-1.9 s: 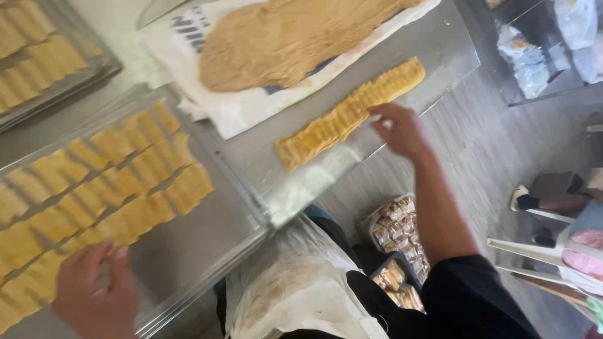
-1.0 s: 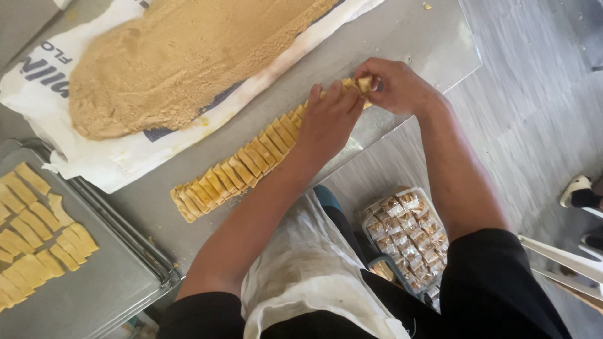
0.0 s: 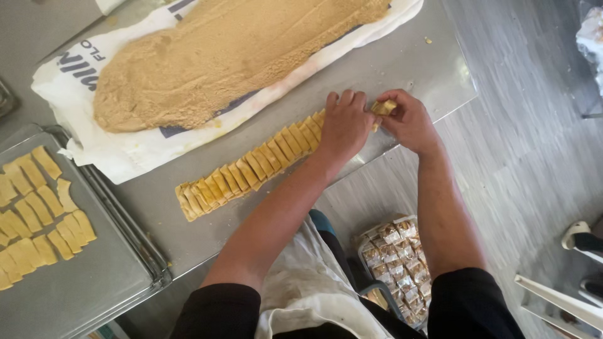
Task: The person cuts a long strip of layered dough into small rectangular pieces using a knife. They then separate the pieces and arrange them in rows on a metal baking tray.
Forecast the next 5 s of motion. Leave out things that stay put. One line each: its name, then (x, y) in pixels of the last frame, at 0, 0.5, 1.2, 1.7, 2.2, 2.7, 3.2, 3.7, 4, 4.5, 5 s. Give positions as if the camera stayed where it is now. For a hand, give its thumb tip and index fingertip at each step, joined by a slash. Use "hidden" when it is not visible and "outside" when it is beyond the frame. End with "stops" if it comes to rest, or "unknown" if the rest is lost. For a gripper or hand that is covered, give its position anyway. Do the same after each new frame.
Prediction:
bunch of yellow dough pieces: (383, 109) (394, 149) (93, 259) outside outside outside outside outside outside hidden hidden
bunch of yellow dough pieces: hidden hidden hidden hidden hidden hidden hidden hidden hidden (268, 155) (366, 115)
rectangular yellow dough piece: hidden hidden (122, 262) outside outside stops
left hand: (374, 124)/(368, 125) (373, 142)/(375, 122) (115, 248)/(119, 229) outside outside outside outside outside/(9, 335) outside/(18, 334) (73, 295)/(68, 280) (356, 148)/(364, 138)
right hand: (382, 123)/(382, 104) (395, 162)/(395, 135) (142, 258)/(131, 253) outside outside outside outside outside (16, 323)/(10, 312) (173, 235)/(173, 217) (380, 122)/(366, 98)

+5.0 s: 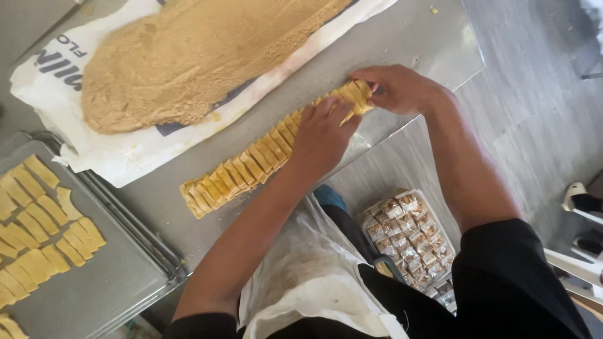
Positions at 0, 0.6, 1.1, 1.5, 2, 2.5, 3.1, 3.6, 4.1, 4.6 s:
bunch of yellow dough pieces: (358, 94) (377, 85) (426, 124) (356, 130) (69, 293) outside outside outside outside outside
left hand: (351, 129)/(358, 118) (361, 112)/(360, 103) (356, 110)/(354, 108) (349, 139)/(350, 113) (121, 255)/(119, 235) outside outside outside/(41, 335) outside/(62, 327) (48, 336)/(62, 320)
right hand: (370, 100)/(354, 76) (365, 107)/(356, 88) (409, 146)/(398, 125) (356, 141)/(354, 116) (126, 281)/(119, 277) outside outside (43, 328)/(33, 315) (47, 325)/(31, 311) outside

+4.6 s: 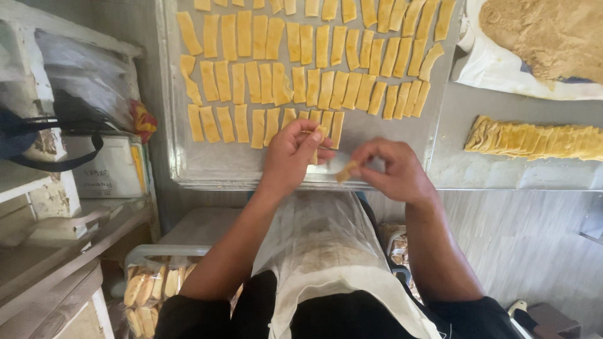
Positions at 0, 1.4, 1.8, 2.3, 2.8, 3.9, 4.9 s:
bunch of yellow dough pieces: hidden outside outside outside outside (389, 148) (418, 161)
left hand: (317, 137)/(321, 131) (595, 188)/outside outside outside outside (390, 155)/(390, 139) (413, 153)/(413, 140)
right hand: (353, 165)/(357, 157) outside outside outside outside (408, 142)/(416, 123) (434, 146)/(438, 133)

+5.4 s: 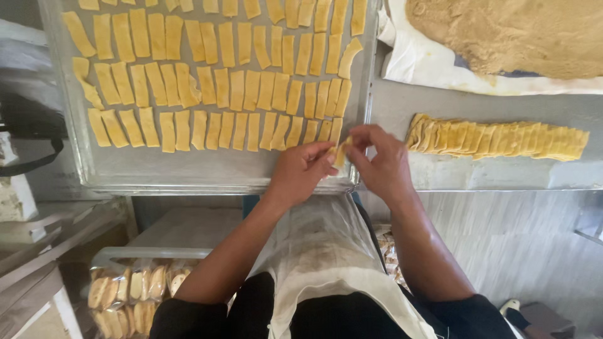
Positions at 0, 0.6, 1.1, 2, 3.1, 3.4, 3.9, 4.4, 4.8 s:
bunch of yellow dough pieces: (340, 154) (358, 97) hidden hidden hidden hidden hidden hidden hidden
bunch of yellow dough pieces: (575, 144) (575, 144) (575, 144) (602, 163) (563, 178) (392, 156) (113, 179) (104, 176) (131, 171)
rectangular yellow dough piece: hidden hidden hidden hidden hidden hidden (175, 176) (156, 161) (140, 150)
left hand: (331, 157)/(334, 145) (352, 154)/(351, 124) (333, 118)/(334, 101) (573, 169)/(574, 167) (522, 168)/(515, 169) (387, 161)/(389, 141) (136, 177)/(140, 155) (133, 180)/(144, 154) (150, 173)/(167, 158)
right hand: (345, 145)/(349, 130) (361, 83)/(365, 71) (425, 121)/(434, 107) (563, 168)/(583, 141) (533, 183)/(558, 156) (404, 162)/(414, 147) (175, 182)/(171, 170) (140, 176)/(139, 158) (153, 175)/(151, 165)

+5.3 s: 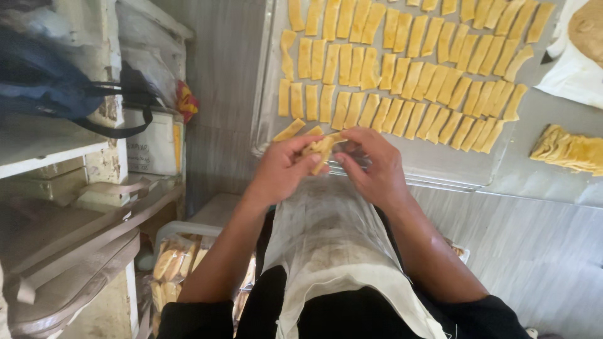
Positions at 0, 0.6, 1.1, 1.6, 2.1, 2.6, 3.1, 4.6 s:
bunch of yellow dough pieces: (318, 153) (351, 156) (385, 152) (401, 148) hidden hidden hidden hidden
left hand: (318, 155)/(325, 138) (345, 154)/(354, 147) (373, 159)/(369, 157) (369, 153)/(377, 144) (457, 117)/(457, 104) outside outside outside
right hand: (340, 157)/(346, 139) (363, 162)/(366, 143) (394, 154)/(401, 153) (406, 152)/(418, 133) outside outside outside outside

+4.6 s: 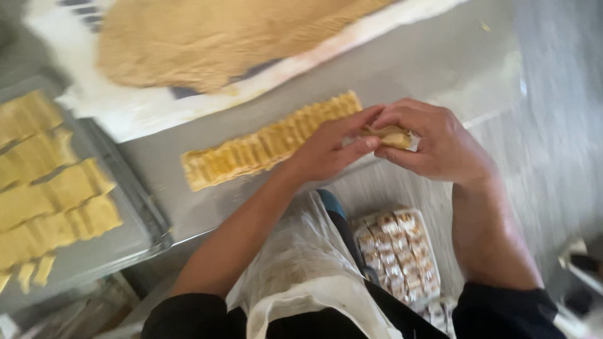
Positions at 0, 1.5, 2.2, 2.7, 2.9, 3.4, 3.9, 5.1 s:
bunch of yellow dough pieces: (392, 138) (42, 263) (18, 260) (28, 268) (42, 267) (52, 259) (68, 250) (60, 239)
left hand: (371, 141)/(379, 113) (66, 265)/(76, 241) (39, 256)/(54, 241) (52, 269)/(60, 251) (61, 268)/(70, 250) (62, 260)/(79, 242) (72, 256)/(71, 238) (82, 238)/(89, 226)
right hand: (382, 149)/(381, 126) (80, 250)/(78, 238) (87, 241)/(89, 233) (83, 235)/(79, 232) (83, 231)/(83, 225) (95, 249)/(92, 237) (114, 227)/(119, 223) (126, 227)/(132, 211)

